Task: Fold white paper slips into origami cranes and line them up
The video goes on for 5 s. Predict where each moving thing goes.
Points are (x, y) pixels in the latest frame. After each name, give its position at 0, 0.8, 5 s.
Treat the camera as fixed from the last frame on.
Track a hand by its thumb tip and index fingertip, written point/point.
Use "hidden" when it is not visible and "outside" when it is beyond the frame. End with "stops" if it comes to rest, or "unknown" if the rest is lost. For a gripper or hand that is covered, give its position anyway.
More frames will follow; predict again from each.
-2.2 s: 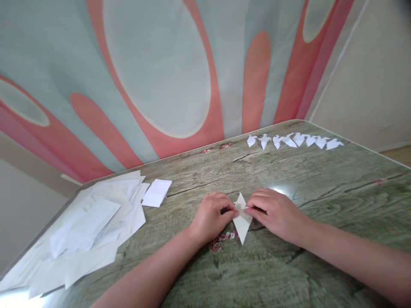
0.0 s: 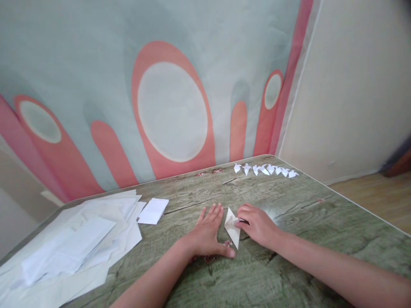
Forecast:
cream origami crane: (232, 227) (227, 171) (227, 171)
right hand: (235, 223)/(239, 226) (231, 169)/(232, 164) (256, 234)/(250, 225)

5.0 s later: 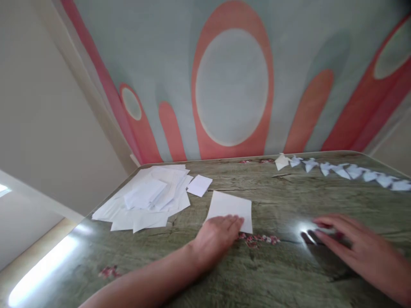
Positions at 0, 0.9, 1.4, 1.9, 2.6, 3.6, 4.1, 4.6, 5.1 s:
lined white paper slip: (230, 211) (256, 230) (257, 223) (259, 224) (261, 228) stops
left hand: (231, 233)/(242, 220) (248, 257)/(252, 231) (240, 235)/(251, 233) (243, 235)/(241, 234) (244, 235)/(244, 238) (245, 232)/(236, 237) stops
right hand: (316, 240)/(309, 227) (281, 246)/(271, 238) (282, 250)/(272, 234) (285, 235)/(287, 243) (288, 241)/(291, 250) (287, 236)/(297, 248) stops

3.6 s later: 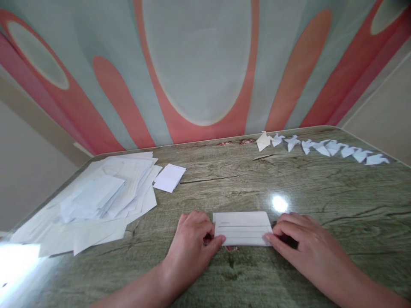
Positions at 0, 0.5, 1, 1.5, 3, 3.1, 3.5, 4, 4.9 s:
lined white paper slip: (241, 229) (242, 232) (242, 230) (242, 230) (240, 230) (240, 231) (242, 237) (236, 241) (235, 226)
left hand: (222, 236)/(212, 245) (222, 237)/(213, 246) (222, 234)/(212, 245) (221, 236)/(212, 245) (233, 264)/(243, 246) (232, 266)/(243, 245) (219, 277)/(230, 251) (191, 279)/(216, 259) (238, 263)/(239, 219)
right hand: (269, 233)/(279, 244) (269, 233)/(279, 246) (269, 230)/(281, 244) (269, 231)/(281, 245) (258, 268)/(241, 252) (258, 270)/(241, 254) (291, 265)/(266, 257) (302, 260)/(281, 254) (269, 225)/(252, 215)

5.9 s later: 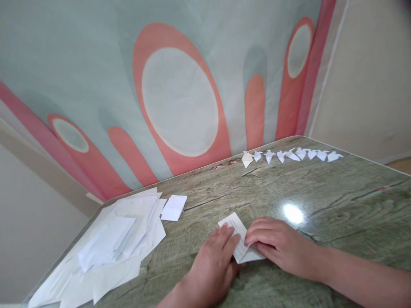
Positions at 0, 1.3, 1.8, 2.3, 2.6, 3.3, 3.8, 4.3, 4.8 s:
lined white paper slip: (241, 240) (241, 237) (243, 240) (241, 240) (242, 243) (247, 248) (247, 246) stops
left hand: (239, 267)/(244, 239) (237, 249)/(234, 257) (238, 256)/(235, 258) (235, 256)/(231, 233) (237, 257)/(232, 235) (250, 276)/(239, 251) (245, 263)/(237, 264) (236, 248)/(231, 236) (236, 249)/(232, 238)
right hand: (253, 248)/(247, 250) (254, 241)/(263, 249) (255, 243)/(260, 250) (253, 245)/(255, 249) (253, 243)/(258, 249) (258, 260)/(265, 261) (257, 251)/(264, 257) (254, 249)/(265, 255) (256, 250)/(265, 253)

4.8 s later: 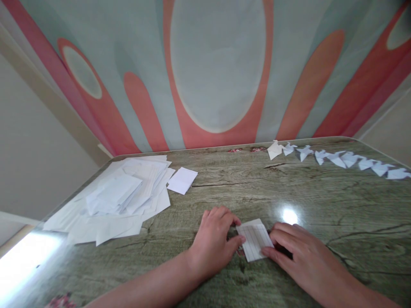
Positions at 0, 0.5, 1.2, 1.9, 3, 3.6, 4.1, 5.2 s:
lined white paper slip: (254, 240) (265, 223) (264, 208) (266, 213) (264, 218) (273, 232) (272, 211) (272, 213)
left hand: (243, 241)/(241, 228) (239, 214)/(243, 218) (272, 216)/(273, 212) (262, 208)/(270, 212) (255, 206)/(262, 207) (261, 219)/(265, 230) (261, 206)/(257, 216) (274, 220)/(267, 224)
right hand: (264, 247)/(275, 254) (275, 233)/(275, 232) (280, 217)/(281, 226) (275, 220)/(287, 234) (271, 222)/(285, 237) (275, 218)/(280, 231) (272, 219)/(267, 219) (269, 221)/(269, 231)

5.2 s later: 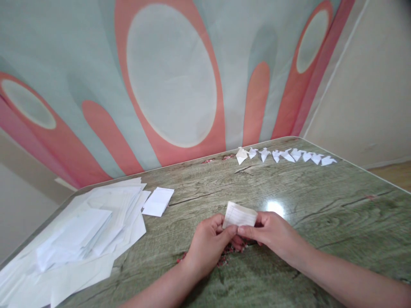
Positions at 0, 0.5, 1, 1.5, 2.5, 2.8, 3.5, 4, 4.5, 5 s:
lined white paper slip: (240, 218) (236, 218) (242, 215) (239, 211) (236, 223) (232, 222) (231, 217) (228, 218) (236, 232) (233, 228)
left hand: (241, 225)/(238, 230) (236, 227)/(233, 231) (246, 231)/(242, 235) (248, 228)/(245, 222) (235, 231)/(232, 239) (223, 215)/(218, 229) (215, 206)/(219, 217) (226, 222)/(225, 221) (216, 219)/(215, 210) (236, 235)/(228, 225)
right hand: (238, 227)/(242, 236) (252, 205)/(250, 211) (249, 212)/(259, 227) (250, 214)/(261, 228) (250, 218)/(255, 225) (246, 228)/(256, 238) (245, 225)/(251, 235) (249, 214)/(243, 217) (242, 229)/(249, 238) (240, 238)/(244, 239)

